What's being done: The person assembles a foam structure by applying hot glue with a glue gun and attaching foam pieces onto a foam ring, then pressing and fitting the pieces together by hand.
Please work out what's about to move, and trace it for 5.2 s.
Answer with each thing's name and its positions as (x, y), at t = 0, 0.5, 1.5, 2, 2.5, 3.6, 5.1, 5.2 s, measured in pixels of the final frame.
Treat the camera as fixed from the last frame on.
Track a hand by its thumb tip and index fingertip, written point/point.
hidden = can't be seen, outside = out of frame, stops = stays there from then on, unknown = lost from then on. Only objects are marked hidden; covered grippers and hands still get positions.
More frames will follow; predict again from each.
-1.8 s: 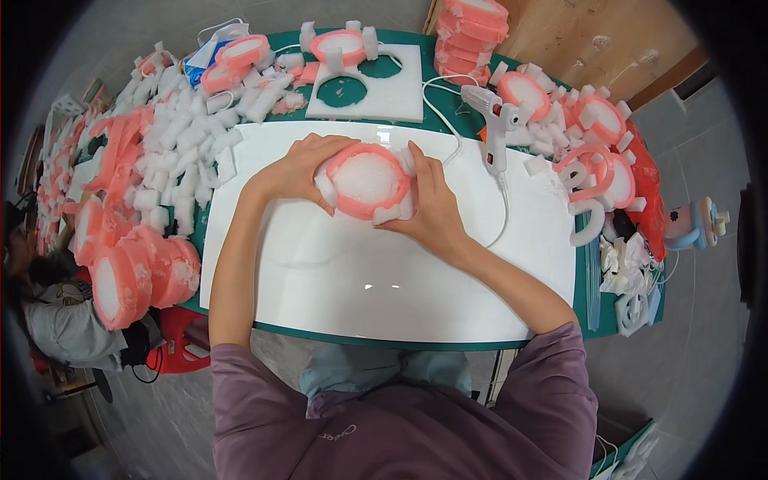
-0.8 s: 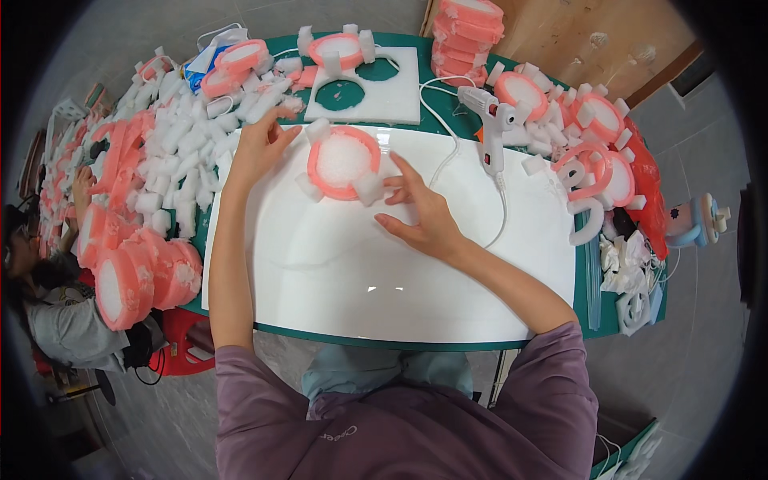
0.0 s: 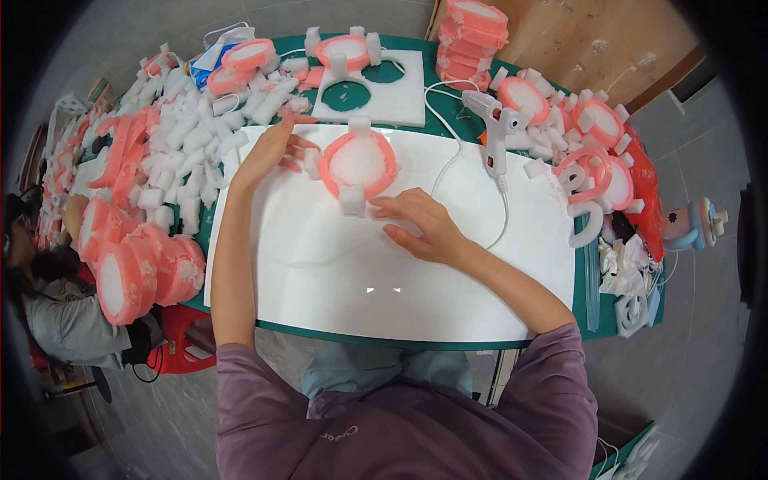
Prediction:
pink foam ring with white center and tabs: (358, 164) (357, 166) (369, 176) stops
white hot glue gun: (496, 119) (496, 119) (489, 184) (471, 213) (469, 211) (463, 214) (496, 108) (495, 107)
left hand: (288, 106)/(315, 125) (336, 171)/(344, 131) (348, 159)/(359, 117) (356, 167)/(367, 124) (356, 169)/(369, 130) stops
right hand: (384, 231)/(375, 196) (496, 156)/(508, 135) (496, 214)/(489, 195) (485, 234)/(479, 234) (482, 233)/(480, 230) (482, 232)/(474, 226) (496, 123)/(508, 118) (493, 124)/(506, 121)

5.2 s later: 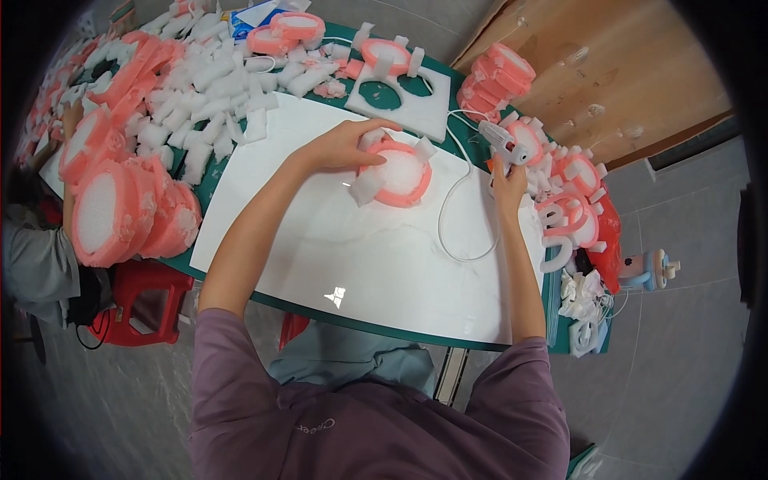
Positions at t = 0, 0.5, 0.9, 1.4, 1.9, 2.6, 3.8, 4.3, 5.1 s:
small white foam block: hidden hidden hidden hidden (234, 50) (323, 56) (423, 219) (417, 210) (412, 205)
left hand: (379, 164)/(398, 133) (390, 141)/(398, 108) (275, 91)/(269, 79) (273, 91)/(242, 85) (271, 74)/(235, 63) (306, 55)/(285, 36) (379, 157)/(380, 128) (378, 161)/(387, 137) (378, 162)/(383, 135)
right hand: (494, 157)/(504, 156) (519, 198)/(541, 186) (522, 214)/(539, 203) (513, 220)/(524, 207) (511, 222)/(522, 209) (495, 226)/(508, 212) (433, 229)/(429, 214) (427, 215)/(424, 204) (418, 212)/(416, 200)

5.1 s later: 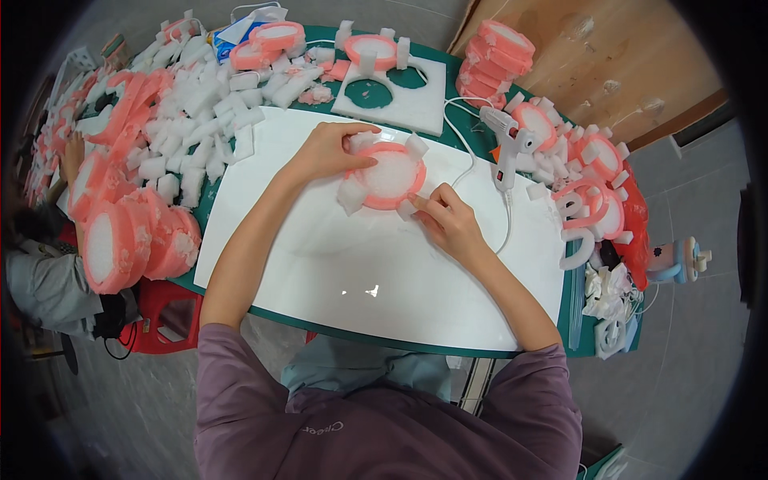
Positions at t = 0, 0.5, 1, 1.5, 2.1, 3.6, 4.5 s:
left hand: (371, 165)/(375, 135) (361, 162)/(364, 139) (359, 161)/(362, 140) (360, 160)/(363, 140) (343, 186)/(364, 123) (344, 171)/(358, 115) (344, 152)/(354, 140)

